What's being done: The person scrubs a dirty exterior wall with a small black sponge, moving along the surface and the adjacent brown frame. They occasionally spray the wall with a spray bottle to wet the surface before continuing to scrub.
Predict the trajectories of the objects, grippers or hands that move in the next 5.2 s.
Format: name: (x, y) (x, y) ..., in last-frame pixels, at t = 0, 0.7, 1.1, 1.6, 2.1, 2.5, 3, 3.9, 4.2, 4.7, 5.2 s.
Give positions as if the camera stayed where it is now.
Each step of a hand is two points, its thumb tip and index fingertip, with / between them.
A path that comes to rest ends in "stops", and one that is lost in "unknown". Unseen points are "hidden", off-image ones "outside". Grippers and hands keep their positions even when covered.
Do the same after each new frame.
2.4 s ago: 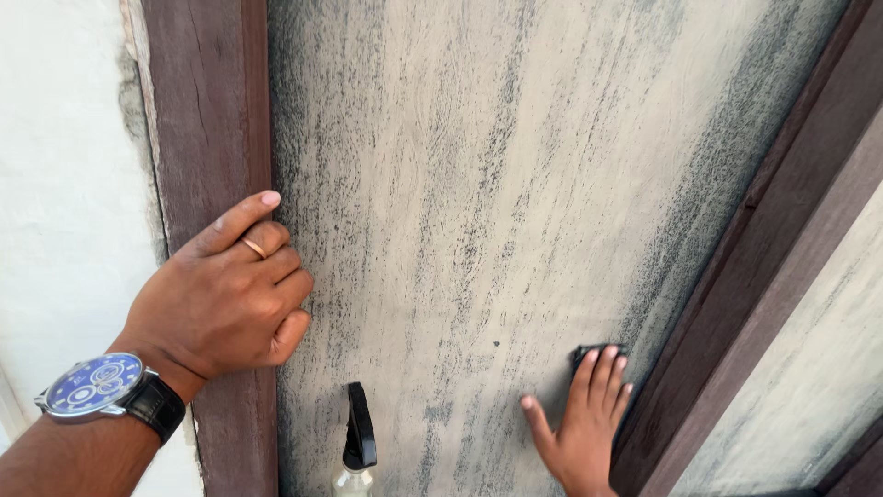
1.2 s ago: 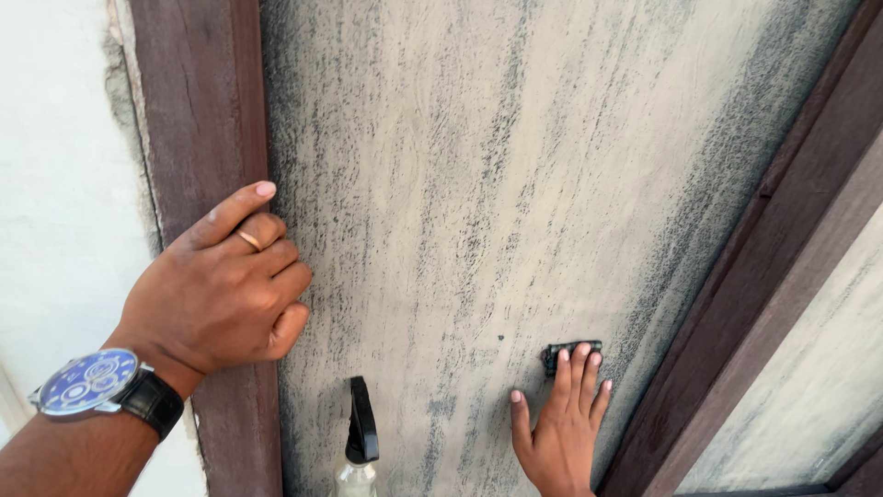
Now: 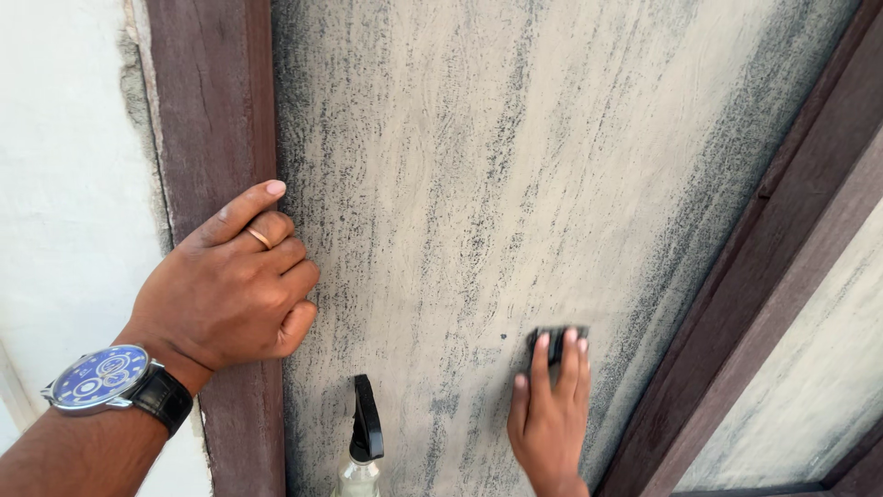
small black checked sponge: (557, 342) (539, 350) (543, 307) (513, 310) (480, 341) (462, 346) (448, 311) (418, 342) (402, 304) (357, 293) (349, 295)
left hand: (305, 285)/(290, 285) (309, 287)/(295, 285) (307, 288)/(293, 284) (307, 287)/(290, 285) (308, 290)/(286, 289) (307, 290)/(286, 290) (309, 291)/(289, 287) (311, 293)/(288, 285) (312, 293)/(301, 268) stops
right hand: (521, 375)/(544, 336) (499, 389)/(532, 347) (500, 358)/(533, 314) (472, 365)/(500, 318) (445, 390)/(470, 341) (430, 398)/(451, 346) (425, 370)/(435, 317) (428, 371)/(401, 340) (413, 326)/(396, 300) (369, 312)/(360, 285) (345, 309)/(336, 282)

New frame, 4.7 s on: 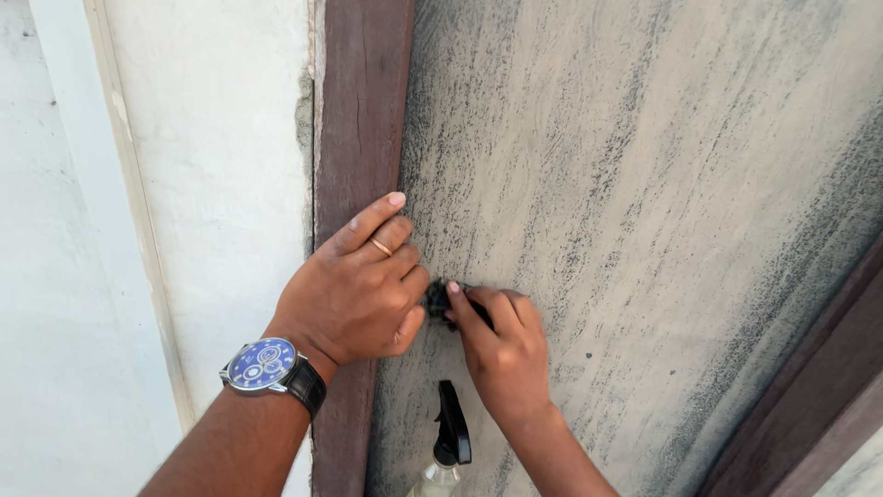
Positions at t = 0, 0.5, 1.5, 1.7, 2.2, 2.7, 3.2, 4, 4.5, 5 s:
small black checked sponge: (450, 302) (443, 304) (395, 360) (390, 367) (456, 349) (461, 312) (454, 310) stops
clear spray bottle with black trigger: (444, 469) (444, 469) (444, 469) (444, 469) (444, 469) (444, 469) (444, 469) outside outside outside
left hand: (418, 297)/(403, 282) (416, 301)/(406, 283) (414, 288)/(404, 282) (415, 292)/(403, 280) (416, 306)/(401, 290) (399, 370)/(424, 320) (396, 366)/(417, 307) (402, 355)/(416, 308) stops
right hand: (459, 321)/(454, 295) (438, 317)/(432, 291) (401, 366)/(401, 362) (398, 371)/(405, 373) (465, 358)/(467, 348) (453, 314)/(466, 305) (422, 470)/(506, 381) outside outside/(852, 493) outside/(825, 480)

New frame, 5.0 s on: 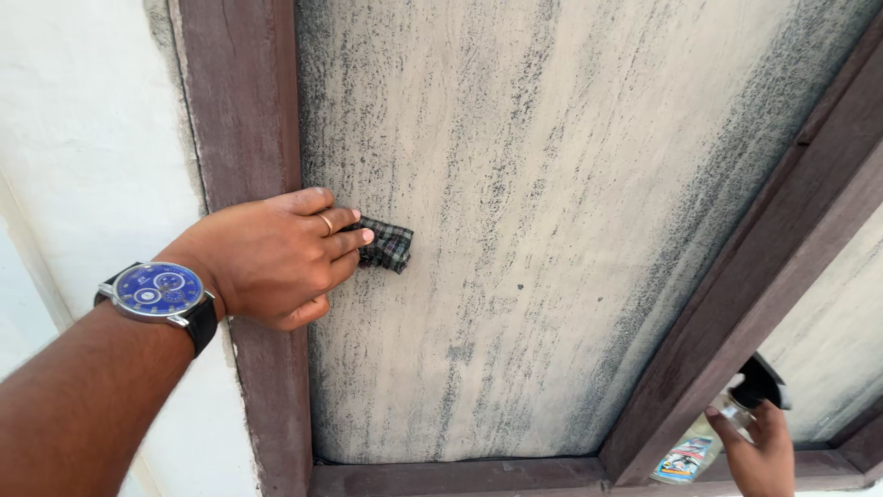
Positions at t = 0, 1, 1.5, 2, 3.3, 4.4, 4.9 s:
small black checked sponge: (382, 244) (385, 244) (385, 243) (382, 239) (370, 311) (357, 336) (402, 291)
left hand: (330, 290)/(346, 245) (332, 288)/(347, 244) (334, 287)/(347, 243) (322, 285)/(327, 248) (340, 273)/(334, 237) (342, 264)/(343, 233) (343, 262)/(339, 233)
right hand: (712, 410)/(733, 392) (720, 412)/(729, 385) (715, 416)/(741, 391) (538, 412)/(537, 383) (319, 359)/(332, 306) (336, 390)/(334, 336) (352, 336)/(378, 291)

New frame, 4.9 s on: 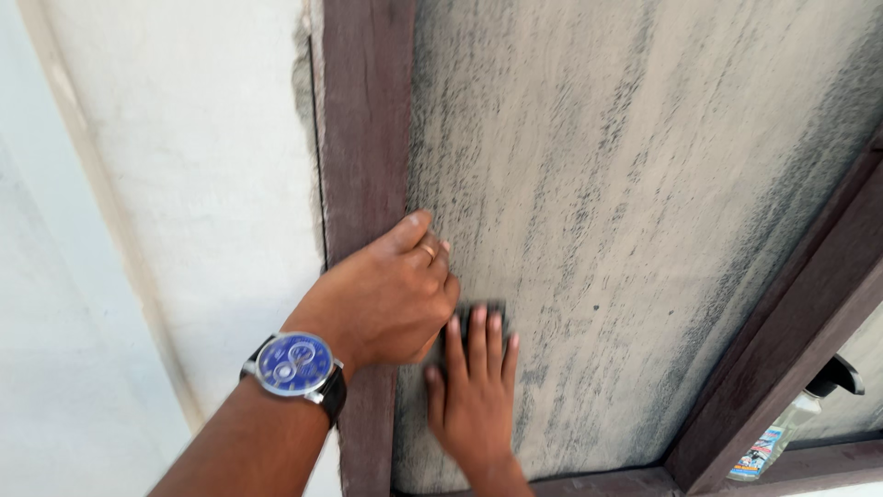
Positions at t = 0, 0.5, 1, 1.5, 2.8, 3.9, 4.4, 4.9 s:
small black checked sponge: (480, 319) (511, 288) (528, 322) (532, 353) (586, 331) (644, 282) (645, 322) (665, 335)
left hand: (445, 301)/(431, 271) (439, 302)/(431, 266) (438, 300)/(429, 269) (437, 299)/(422, 270) (441, 309)/(432, 300) (440, 310)/(429, 313) stops
right hand: (435, 368)/(457, 321) (455, 347)/(498, 294) (470, 376)/(519, 320) (478, 405)/(521, 352) (535, 383)/(573, 330) (582, 339)/(630, 287) (585, 372)/(634, 321) (601, 382)/(655, 331)

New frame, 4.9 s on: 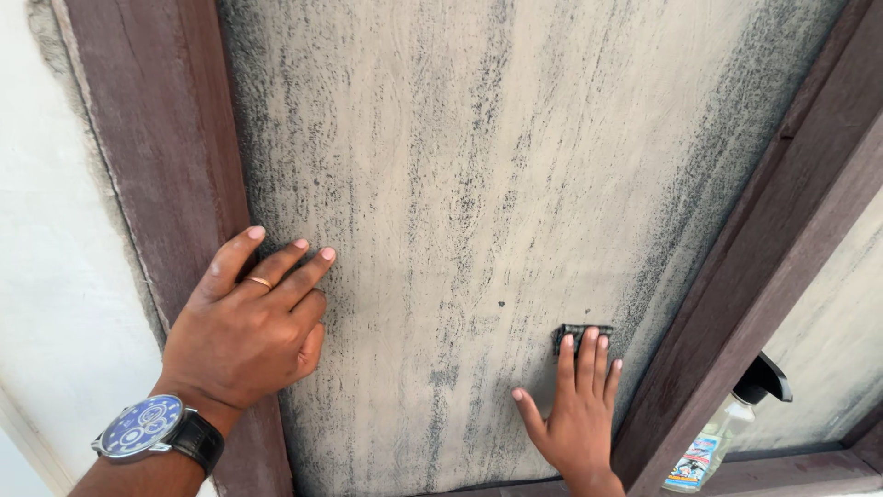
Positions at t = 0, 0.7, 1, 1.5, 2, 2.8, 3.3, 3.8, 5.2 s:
small black checked sponge: (582, 337) (605, 337) (651, 286) (647, 316) (639, 345) (610, 376) (600, 354) (603, 323) (522, 364)
right hand: (516, 386)/(573, 333) (539, 387)/(596, 335) (576, 338)/(641, 288) (574, 347)/(647, 308) (567, 376)/(639, 341) (539, 415)/(603, 370) (534, 393)/(599, 346) (531, 372)/(592, 324) (454, 410)/(510, 360)

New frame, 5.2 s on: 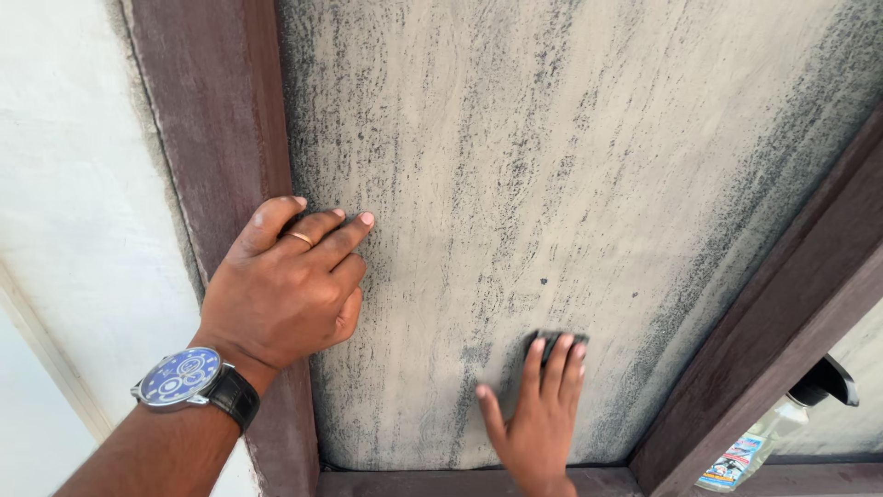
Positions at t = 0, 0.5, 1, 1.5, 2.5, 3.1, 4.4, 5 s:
small black checked sponge: (556, 345) (536, 313) (500, 312) (477, 348) (419, 328) (385, 335) (344, 364) (387, 364)
right hand: (482, 386)/(543, 339) (464, 357)/(519, 313) (476, 354)/(483, 309) (471, 357)/(458, 338) (415, 344)/(404, 323) (377, 359)/(357, 328) (336, 383)/(323, 359) (389, 382)/(367, 359)

